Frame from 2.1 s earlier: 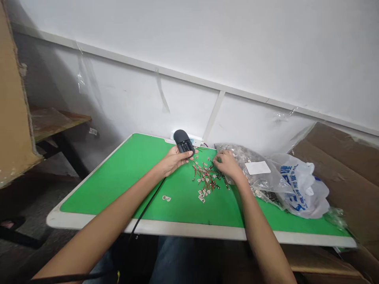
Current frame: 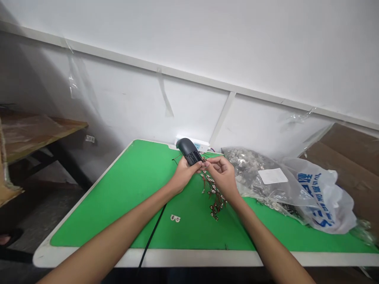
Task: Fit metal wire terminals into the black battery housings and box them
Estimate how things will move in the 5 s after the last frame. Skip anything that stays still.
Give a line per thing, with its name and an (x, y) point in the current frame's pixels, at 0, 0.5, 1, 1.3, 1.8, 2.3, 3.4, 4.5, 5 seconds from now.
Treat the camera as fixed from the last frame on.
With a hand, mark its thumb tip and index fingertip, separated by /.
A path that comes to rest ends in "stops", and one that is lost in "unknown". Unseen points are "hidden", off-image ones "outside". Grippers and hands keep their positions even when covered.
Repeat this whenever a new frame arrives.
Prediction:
black battery housing: (189, 151) (191, 153) (191, 153) (190, 153) (192, 153) (196, 154) (196, 153) (195, 155) (196, 157)
metal wire terminal: (204, 162) (205, 165) (202, 168) (202, 170) (201, 170) (206, 170) (205, 173) (203, 171) (199, 174)
left hand: (206, 163)/(199, 158) (206, 163)/(201, 159) (203, 162)/(200, 159) (206, 163)/(199, 162) (206, 163)/(199, 163) (209, 172)/(204, 161) (206, 174)/(204, 163) (207, 167)/(205, 165) (200, 157)/(199, 163)
right hand: (205, 164)/(208, 164) (209, 163)/(208, 165) (203, 171)/(203, 168) (203, 172)/(200, 170) (200, 169)/(203, 171) (204, 169)/(211, 170) (203, 172)/(207, 171) (202, 171)/(204, 177) (199, 173)/(202, 181)

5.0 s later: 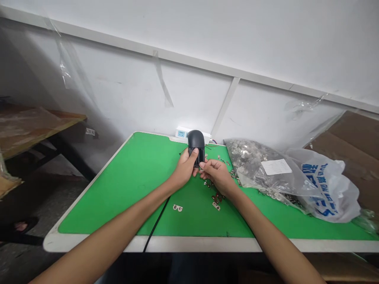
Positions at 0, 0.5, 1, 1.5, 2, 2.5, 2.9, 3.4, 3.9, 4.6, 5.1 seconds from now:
black battery housing: (197, 147) (196, 147) (195, 146) (198, 148) (190, 148) (193, 148) (191, 148) (190, 146) (192, 147) (189, 149) (191, 141)
left hand: (201, 147)/(200, 153) (200, 146)/(200, 153) (200, 147)/(196, 152) (194, 144)/(209, 152) (194, 147)/(200, 153) (196, 145)/(202, 157) (196, 153)/(199, 157) (195, 151)/(201, 154) (198, 154)/(201, 155) (194, 155)/(198, 156) (204, 155)/(203, 151)

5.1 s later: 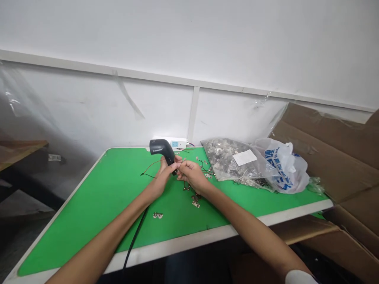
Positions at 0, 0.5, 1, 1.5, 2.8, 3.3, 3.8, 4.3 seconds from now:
black battery housing: (164, 151) (172, 165) (180, 178) (180, 183) (176, 190) (177, 191) (177, 192) (174, 190)
right hand: (176, 164)/(179, 171) (184, 157)/(185, 162) (184, 158)/(186, 164) (176, 163)/(180, 171) (178, 162)/(185, 172) (178, 163)/(186, 168) (177, 165)/(181, 166) (177, 163)/(181, 164)

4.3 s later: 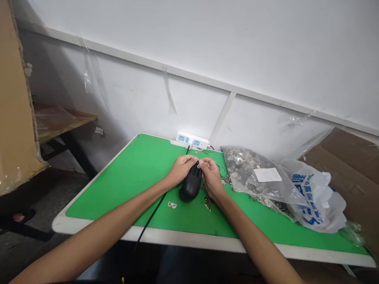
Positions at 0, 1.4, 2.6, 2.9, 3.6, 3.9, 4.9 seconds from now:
metal wire terminal: (198, 165) (201, 166) (201, 170) (198, 168) (209, 161) (206, 160) (203, 162)
right hand: (200, 160)/(202, 161) (202, 160)/(203, 160) (198, 165)/(200, 164) (197, 162)/(201, 170) (214, 151)/(215, 156) (213, 153)/(207, 161) (215, 156)/(200, 167)

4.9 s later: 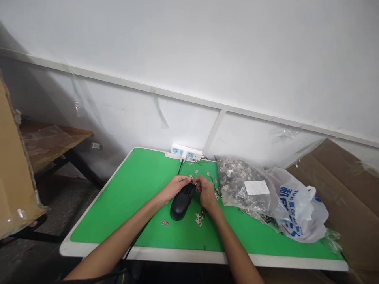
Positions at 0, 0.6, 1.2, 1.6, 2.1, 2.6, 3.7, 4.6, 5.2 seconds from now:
black battery housing: (183, 201) (182, 201) (182, 202) (182, 203) (184, 197) (188, 181) (188, 172) (189, 164) (197, 150)
metal wire terminal: (195, 182) (194, 182) (194, 183) (193, 182) (194, 177) hidden (208, 175) (202, 175) (207, 172)
left hand: (195, 179)/(195, 185) (193, 179)/(194, 183) (193, 179)/(193, 185) (193, 180)/(193, 184) (191, 175)/(193, 177) (179, 166)/(179, 165) (192, 185)/(181, 171) (195, 178)/(191, 166) (190, 148)/(193, 165)
right hand: (205, 179)/(192, 186) (203, 177)/(193, 185) (199, 179)/(192, 186) (197, 180)/(191, 187) (198, 177)/(192, 179) (184, 193)/(193, 178) (208, 176)/(209, 172) (204, 173)/(202, 172) (205, 171)/(204, 172)

